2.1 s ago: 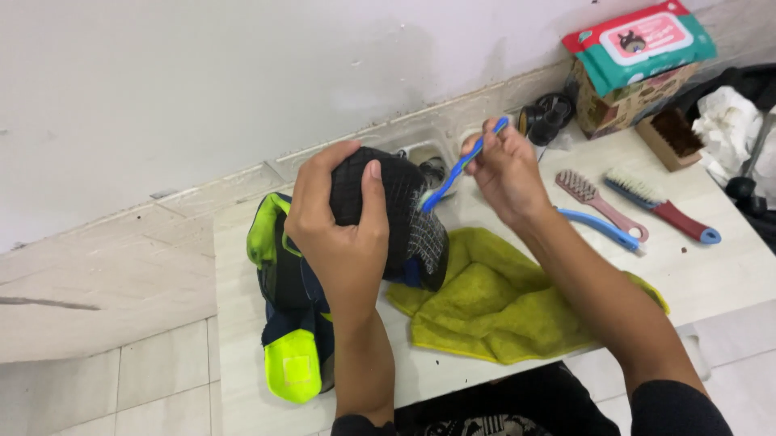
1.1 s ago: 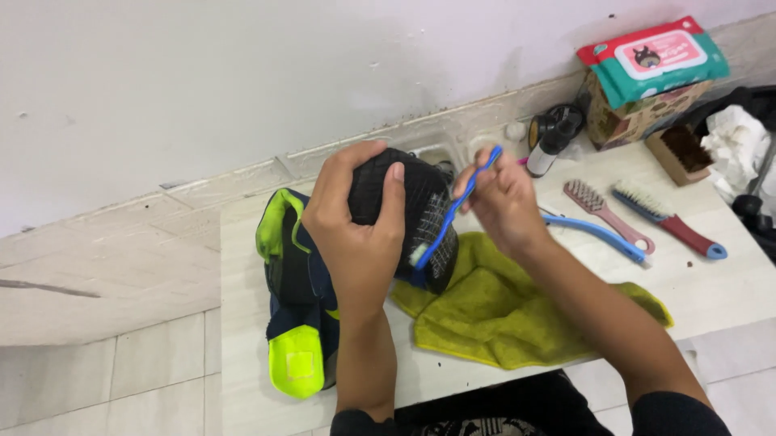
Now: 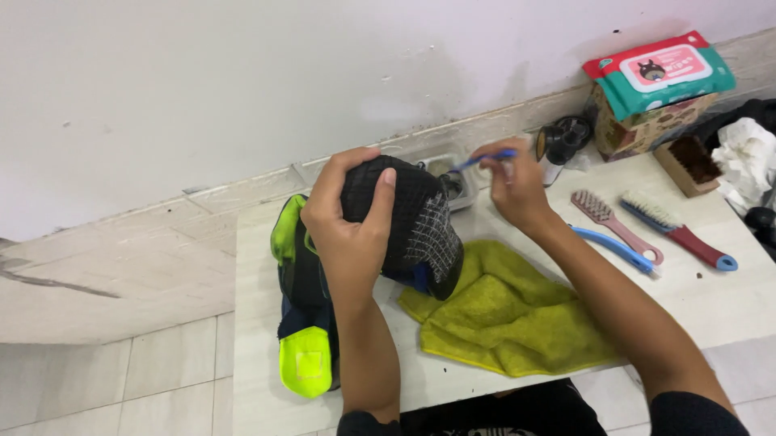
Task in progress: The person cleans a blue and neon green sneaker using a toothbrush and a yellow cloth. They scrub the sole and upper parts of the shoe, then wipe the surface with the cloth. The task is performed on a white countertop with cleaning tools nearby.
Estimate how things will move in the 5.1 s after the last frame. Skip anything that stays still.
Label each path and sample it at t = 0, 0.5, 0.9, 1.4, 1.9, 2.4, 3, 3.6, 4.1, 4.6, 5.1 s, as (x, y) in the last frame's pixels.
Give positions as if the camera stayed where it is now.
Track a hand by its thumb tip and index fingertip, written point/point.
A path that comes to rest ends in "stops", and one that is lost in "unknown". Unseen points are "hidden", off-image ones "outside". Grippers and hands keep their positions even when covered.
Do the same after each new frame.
blue and neon green sneaker: (407, 225) (419, 226) (412, 225) (414, 226) (424, 227) (420, 227) (419, 225) (411, 222) (417, 225) (419, 219) (418, 212)
blue toothbrush: (480, 160) (463, 191) (465, 185) (467, 208) (486, 183) (493, 189) (464, 203) (446, 241) (449, 251) (479, 219) (479, 213)
left hand: (386, 168)/(379, 153) (374, 164)/(395, 154) (367, 162)/(388, 152) (372, 167)/(394, 156) (395, 174)/(413, 167) (389, 171)/(410, 165) (389, 171)/(412, 162) (385, 166)/(410, 156) (381, 167)/(408, 155) (377, 161)/(401, 150) (364, 154)/(386, 146)
right hand: (481, 155)/(490, 150) (490, 158)/(487, 152) (500, 148)/(499, 144) (493, 175)/(496, 167) (493, 162)/(497, 155) (481, 182)/(485, 181) (482, 188)/(454, 202) (456, 223)/(439, 247) (463, 240)/(439, 253) (500, 193)/(500, 183) (492, 185)/(493, 177)

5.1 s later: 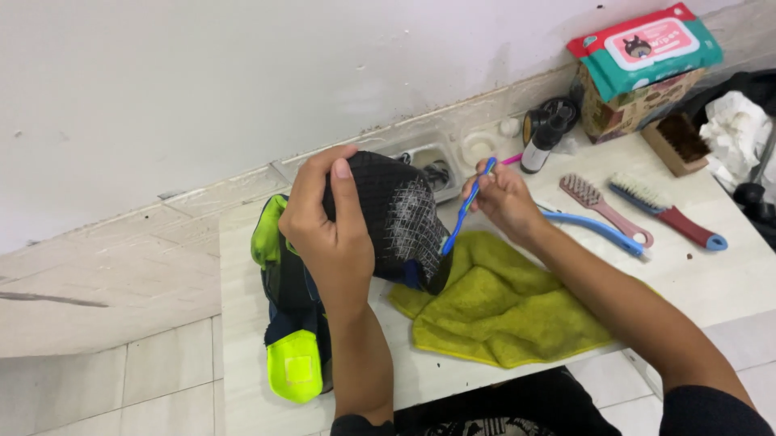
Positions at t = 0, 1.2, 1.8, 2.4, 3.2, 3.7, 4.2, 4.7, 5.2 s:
blue toothbrush: (467, 206) (476, 201) (470, 204) (508, 194) (531, 251) stops
yellow cloth: (502, 305) (502, 305) (502, 305) (502, 305) (498, 308) (437, 286) (428, 288) (426, 286) (440, 287)
left hand: (332, 159)/(357, 149) (328, 156)/(353, 146) (346, 158)/(367, 149) (342, 165)/(366, 154) (339, 175)/(361, 163) (360, 179)/(384, 163) (341, 174)/(363, 157) (348, 178)/(371, 161) (349, 183)/(372, 166)
right hand: (479, 177)/(480, 168) (495, 177)/(495, 170) (488, 182)/(491, 174) (509, 214)/(516, 196) (583, 343)/(594, 337) (423, 239)/(440, 215) (400, 253)/(422, 242) (406, 274)/(423, 260) (413, 252)/(438, 224)

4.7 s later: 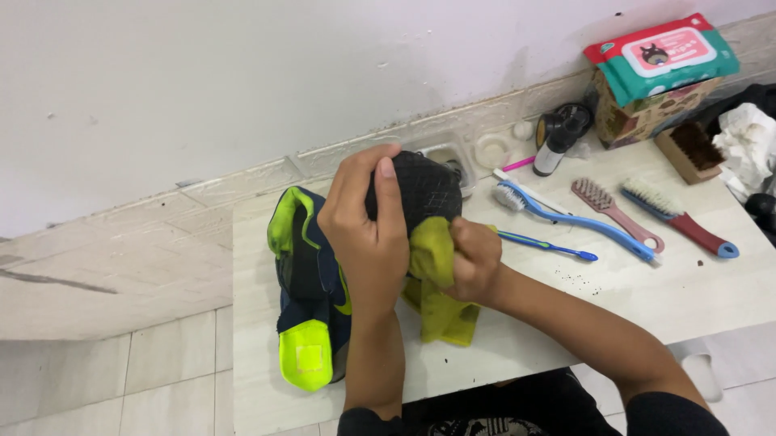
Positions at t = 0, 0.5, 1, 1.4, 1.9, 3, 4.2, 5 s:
yellow cloth: (439, 279) (454, 279) (454, 280) (458, 270) (454, 288) (464, 289) (469, 288) (456, 288)
right hand: (420, 266)/(437, 253) (429, 244)/(454, 217) (463, 190)/(474, 180) (453, 209)/(464, 214) (462, 198)/(474, 185) (471, 269)/(473, 272) (464, 250)/(480, 242) (452, 300)/(459, 302)

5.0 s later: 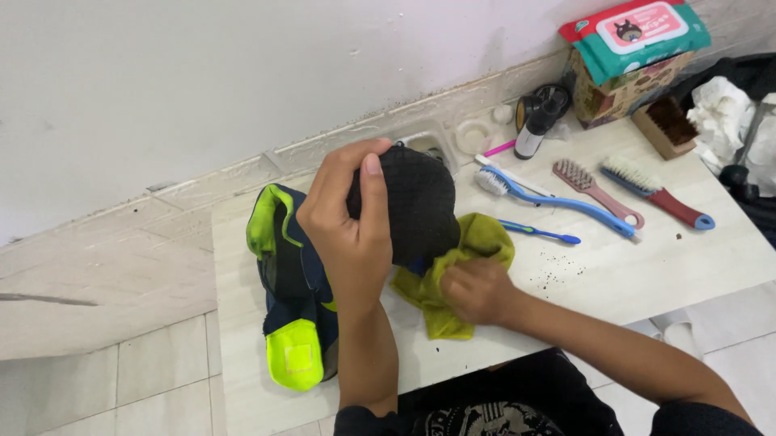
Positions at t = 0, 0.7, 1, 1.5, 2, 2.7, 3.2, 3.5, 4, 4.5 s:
blue and neon green sneaker: (410, 210) (408, 207) (409, 206) (403, 207) (404, 207) (401, 206) (403, 206) (398, 204) (399, 201) (393, 197)
yellow cloth: (446, 279) (455, 285) (445, 280) (450, 282) (455, 279) (452, 274) (450, 268) (453, 264) (445, 287) (443, 287)
left hand: (366, 154)/(392, 142) (352, 153)/(375, 140) stops
right hand: (443, 291)/(450, 292) (457, 243)/(469, 222) (444, 290)/(448, 272) (441, 245)/(460, 240) (448, 233)/(465, 231) (437, 215)/(456, 222) (442, 201)/(452, 213) (434, 185)/(439, 195) (427, 206)/(436, 207) (416, 192)/(430, 183)

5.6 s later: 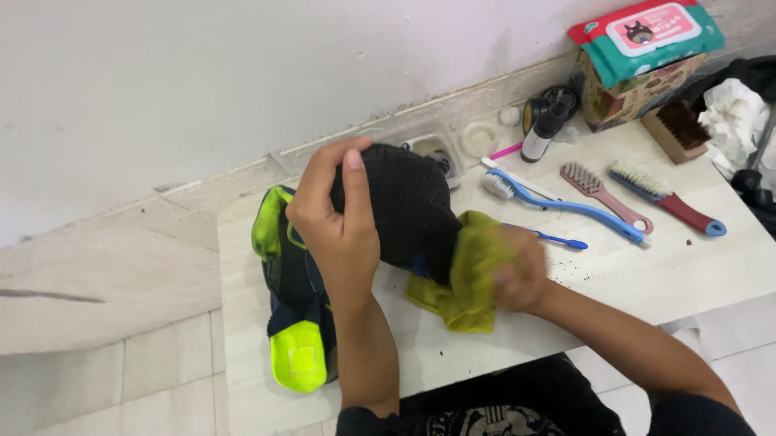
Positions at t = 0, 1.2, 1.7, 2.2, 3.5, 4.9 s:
blue and neon green sneaker: (405, 211) (411, 213) (423, 219) (412, 228) (394, 223) (405, 266)
blue toothbrush: (544, 237) (544, 237) (544, 237) (524, 234) (552, 257) (504, 127)
yellow cloth: (468, 272) (510, 293) (511, 307) stops
left hand: (345, 149)/(371, 138) (374, 158)/(383, 150) (394, 170)/(394, 157) (414, 213)/(395, 171) (346, 176)/(344, 144) (311, 257)/(336, 259)
right hand: (494, 277)/(484, 285) (570, 318)/(571, 322) (573, 243)/(577, 233) (550, 248)/(552, 230) (554, 239)/(552, 235) (524, 132)/(513, 119)

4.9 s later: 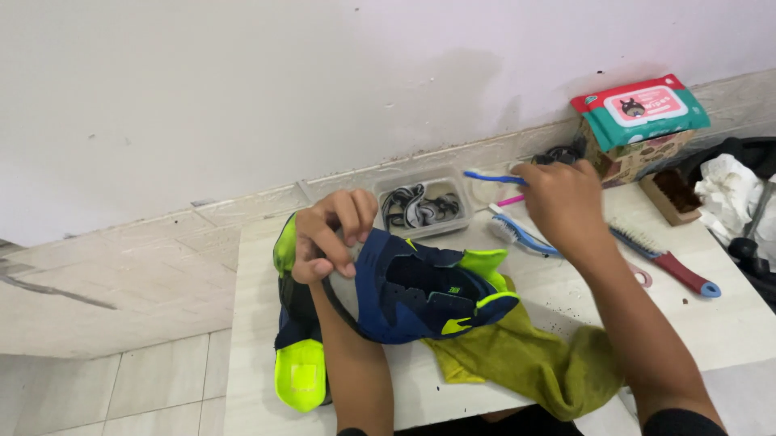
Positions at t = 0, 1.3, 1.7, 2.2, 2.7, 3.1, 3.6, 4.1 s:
blue and neon green sneaker: (412, 288) (422, 245) (416, 250) (419, 252) (418, 254) (418, 250) (423, 249) (423, 246)
blue toothbrush: (507, 179) (448, 292) (440, 277) (439, 259) (459, 291) (450, 306) (468, 296) (482, 293)
left hand: (333, 270)/(353, 276) (382, 169)/(412, 181) (383, 172)/(406, 187) (388, 177)/(411, 190) (381, 169)/(409, 180) (379, 168)/(409, 179) (386, 172)/(411, 182) (385, 170)/(412, 179)
right hand: (527, 187)/(518, 175) (466, 273)/(490, 261) (463, 242)/(498, 251) (476, 218)/(498, 227) (488, 259)/(508, 265) (474, 265)/(497, 267) (491, 268)/(513, 271) (567, 291)/(582, 289)

